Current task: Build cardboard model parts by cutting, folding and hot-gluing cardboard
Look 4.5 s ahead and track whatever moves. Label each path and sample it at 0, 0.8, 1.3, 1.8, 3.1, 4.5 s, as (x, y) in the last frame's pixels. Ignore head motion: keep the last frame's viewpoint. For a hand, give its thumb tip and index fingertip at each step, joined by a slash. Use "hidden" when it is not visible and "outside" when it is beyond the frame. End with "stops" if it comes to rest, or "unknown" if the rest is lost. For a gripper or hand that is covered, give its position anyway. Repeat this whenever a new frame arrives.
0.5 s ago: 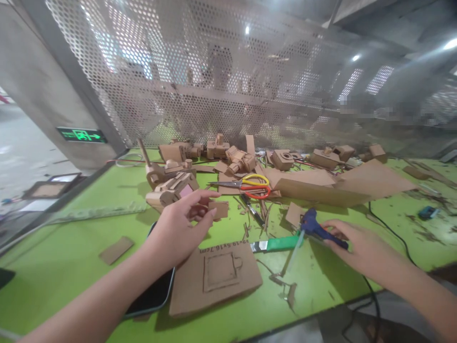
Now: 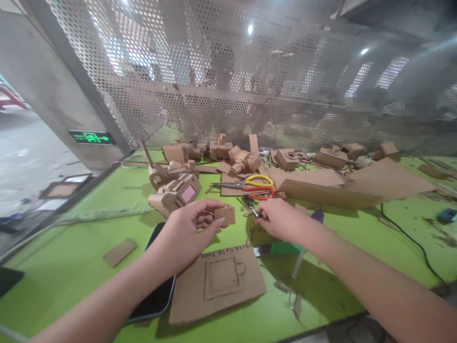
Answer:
small cardboard piece: (225, 216) (236, 231) (227, 220) (233, 230) (233, 232) (234, 223)
black pen: (252, 209) (255, 170) (270, 206) (276, 207) (278, 216) (276, 219)
left hand: (226, 218)/(224, 209) (236, 242)/(238, 228) (234, 232)/(229, 214) (238, 238)/(235, 222) (241, 241)/(247, 228) (241, 227)/(245, 229)
right hand: (256, 224)/(258, 215) (242, 181)/(247, 185) (241, 223)/(244, 222) (252, 230)/(251, 227) (253, 231)/(249, 228) (250, 238)/(248, 236)

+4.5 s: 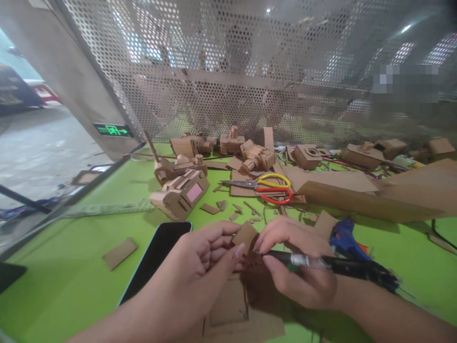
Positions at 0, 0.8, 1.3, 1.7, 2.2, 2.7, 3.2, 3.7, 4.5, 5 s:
small cardboard piece: (246, 238) (246, 237) (250, 247) (251, 251) (252, 255) (257, 235) (249, 241) (243, 248) (231, 264) (240, 264)
black pen: (321, 264) (322, 278) (298, 285) (301, 289) (304, 291) (320, 287) (312, 291) (336, 282) (333, 263) (324, 245)
cardboard camera model with pink screen: (181, 194) (181, 194) (186, 189) (221, 193) (238, 202) (213, 195) (207, 195) stops
left hand: (256, 246)/(260, 247) (240, 240)/(248, 228) (195, 193)/(178, 179) (211, 209)/(222, 177) (207, 227)/(234, 189) (213, 208)/(215, 181) (247, 247)/(255, 239) (244, 252)/(251, 252) (248, 263)/(250, 247) (251, 276)/(249, 253)
right hand: (266, 260)/(265, 261) (272, 236)/(260, 229) (255, 256)/(256, 257) (255, 258)/(252, 258) (258, 261)/(258, 263) (256, 245)/(257, 231) (251, 256)/(245, 235) (267, 277)/(268, 272) (268, 263)/(270, 267) (265, 255)/(268, 257)

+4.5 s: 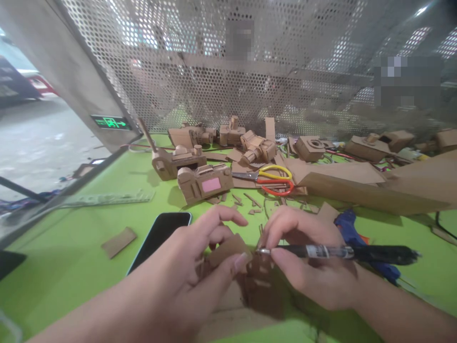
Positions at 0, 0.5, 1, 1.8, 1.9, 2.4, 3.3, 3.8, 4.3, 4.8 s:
small cardboard piece: (230, 253) (239, 254) (240, 253) (242, 252) (238, 247) (234, 243) (216, 214) (228, 274) (234, 278) (232, 280)
black pen: (337, 252) (327, 235) (318, 318) (318, 295) (333, 282) (327, 288) (307, 289) (291, 292) (290, 301) (286, 310)
cardboard sheet with drawn outline: (230, 300) (230, 300) (230, 300) (222, 269) stops
left hand: (247, 253)/(249, 237) (251, 266)/(248, 243) (229, 231)/(236, 221) (232, 232)/(236, 238) (236, 237)/(238, 237) (231, 233)/(230, 233) (216, 203)/(222, 206) (234, 223)/(241, 227) (219, 203)/(225, 206) (217, 209)/(211, 219)
right hand: (268, 253)/(270, 256) (264, 244)/(268, 247) (252, 293)/(243, 296) (254, 274)/(248, 254) (267, 243)/(256, 242) (262, 239)/(254, 247) (259, 235)/(246, 234) (239, 275)/(239, 236) (246, 260)/(230, 261) (233, 335)/(228, 267)

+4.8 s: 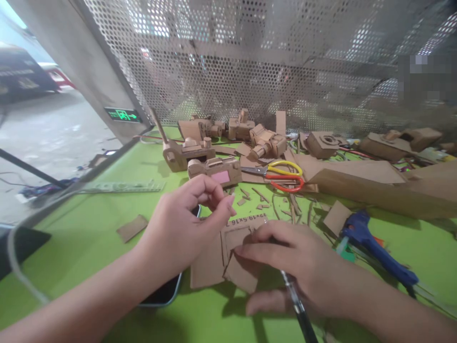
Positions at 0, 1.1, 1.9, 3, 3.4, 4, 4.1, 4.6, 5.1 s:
small cardboard piece: (242, 272) (248, 246) (250, 251) (252, 247) (255, 250) stops
black pen: (297, 305) (301, 283) (301, 282) (321, 228) (327, 226) (318, 223) (319, 224) (318, 224) (322, 227)
left hand: (228, 201)/(222, 211) (240, 222)/(252, 228) (234, 227)/(225, 244) (255, 253)/(261, 243) (254, 252)/(260, 260) (253, 250)/(259, 256) stops
right hand: (243, 324)/(238, 258) (262, 258)/(255, 246) (268, 258)/(265, 251) (269, 253)/(274, 246) (271, 254)/(278, 250) (266, 250)/(274, 245) stops

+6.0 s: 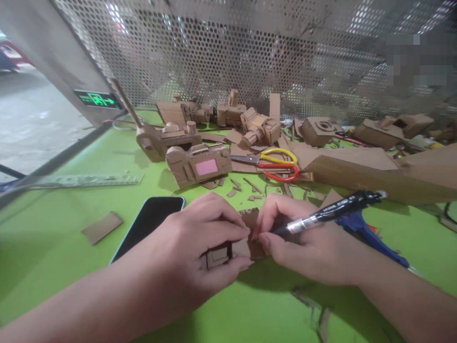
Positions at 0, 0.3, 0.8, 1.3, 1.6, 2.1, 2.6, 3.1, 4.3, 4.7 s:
black pen: (321, 217) (324, 217) (325, 217) (329, 221) (327, 216) (328, 221) (318, 214) (315, 215) (312, 216) (311, 216)
left hand: (242, 247)/(251, 256) (243, 247)/(250, 260) (242, 245)/(250, 261) (243, 244)/(246, 264) (241, 247)/(247, 264) (242, 248)/(245, 269) (244, 246)/(253, 253) stops
right hand: (258, 246)/(269, 243) (260, 247)/(271, 243) (260, 247)/(271, 244) (261, 246)/(273, 244) (262, 248)/(275, 245) (264, 253)/(275, 249) (256, 247)/(267, 243) (254, 248)/(264, 244) (255, 255)/(265, 248) (258, 257)/(266, 248)

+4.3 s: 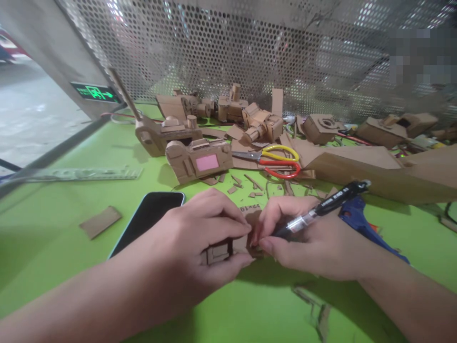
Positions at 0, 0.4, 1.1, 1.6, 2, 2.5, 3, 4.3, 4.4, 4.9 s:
small cardboard piece: (243, 245) (243, 244) (241, 238) (239, 245) (238, 251) (239, 256) stops
black pen: (315, 213) (314, 214) (318, 208) (323, 213) (326, 211) (317, 210) (319, 212) (321, 212) (323, 216) (318, 208)
left hand: (245, 245)/(253, 252) (245, 243)/(252, 250) (240, 247)/(251, 229) (228, 249)/(249, 252) (237, 259)/(251, 239) (245, 264)/(248, 247) (246, 269)/(248, 250) (248, 269)/(245, 250) (248, 268)/(245, 249) (250, 271)/(248, 238)
right hand: (257, 252)/(267, 245) (260, 254)/(267, 245) (260, 239)/(272, 237) (262, 241)/(271, 238) (262, 236)/(271, 236) (255, 231)/(263, 230) (253, 234)/(262, 232) (258, 240)/(265, 237) (257, 242)/(266, 240) (257, 236)/(267, 236)

